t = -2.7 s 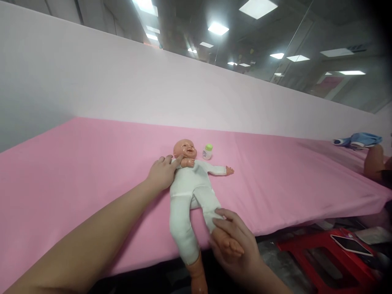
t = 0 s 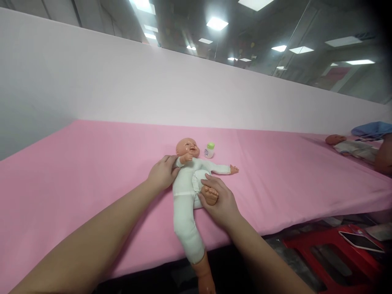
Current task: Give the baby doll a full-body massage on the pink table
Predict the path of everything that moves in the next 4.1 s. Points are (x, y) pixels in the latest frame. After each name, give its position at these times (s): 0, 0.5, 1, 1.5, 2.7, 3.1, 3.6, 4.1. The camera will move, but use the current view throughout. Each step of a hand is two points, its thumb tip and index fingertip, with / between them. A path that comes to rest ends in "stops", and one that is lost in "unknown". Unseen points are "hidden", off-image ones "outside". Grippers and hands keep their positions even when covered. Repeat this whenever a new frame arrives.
left hand: (178, 168)/(178, 159) (163, 163)/(160, 158) (161, 165)/(159, 159) (165, 161)/(165, 158) (170, 163)/(171, 159) (162, 165)/(161, 160) (164, 163)/(162, 159) (174, 167)/(180, 157)
right hand: (201, 194)/(201, 181) (208, 196)/(211, 183) (224, 226)/(225, 210) (225, 249)/(224, 229) (207, 198)/(208, 184) (224, 233)/(221, 216) (224, 241)/(221, 223) (213, 202)/(211, 187)

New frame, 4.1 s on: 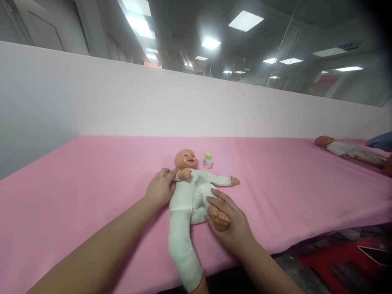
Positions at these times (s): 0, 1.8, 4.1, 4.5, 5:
left hand: (172, 180)/(179, 169) (168, 177)/(170, 168) (147, 169)/(146, 170) (154, 169)/(151, 170) (179, 179)/(174, 173)
right hand: (212, 217)/(209, 201) (225, 241)/(220, 225) (224, 218)/(223, 218) (197, 183)/(207, 186) (197, 179)/(201, 168)

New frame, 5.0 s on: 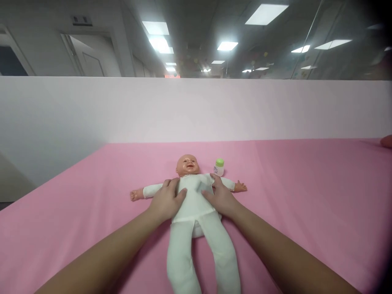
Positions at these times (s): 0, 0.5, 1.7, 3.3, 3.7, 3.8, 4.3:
baby doll in white outfit: (194, 204) (195, 204) (182, 217) (191, 197) (192, 197) (192, 198) (198, 189)
right hand: (205, 190)/(210, 177) (203, 191)/(211, 168) (206, 182)/(202, 194) (210, 184)/(213, 182) (204, 194)/(199, 184) (202, 199)/(198, 184) (208, 185)/(209, 178)

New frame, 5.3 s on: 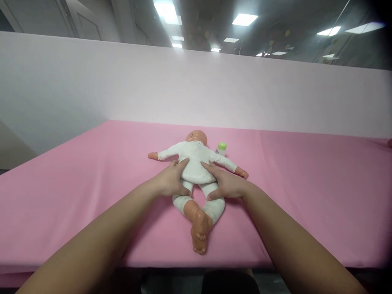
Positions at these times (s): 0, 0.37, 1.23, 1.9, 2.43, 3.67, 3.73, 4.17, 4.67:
baby doll in white outfit: (197, 169) (196, 171) (194, 176) stops
left hand: (191, 194)/(187, 158) (187, 197)/(188, 159) (189, 160)/(186, 157) (189, 171)/(183, 178) (190, 174)/(194, 168) (186, 169)/(191, 156) (186, 169)/(191, 157) (186, 167)/(187, 148) (183, 162)/(180, 152)
right hand: (209, 199)/(203, 162) (215, 199)/(203, 164) (204, 186)/(201, 170) (198, 172)/(201, 178) (199, 169)/(193, 170) (198, 167)/(195, 156) (197, 168)/(194, 157) (198, 168)/(199, 151) (198, 166)/(199, 156)

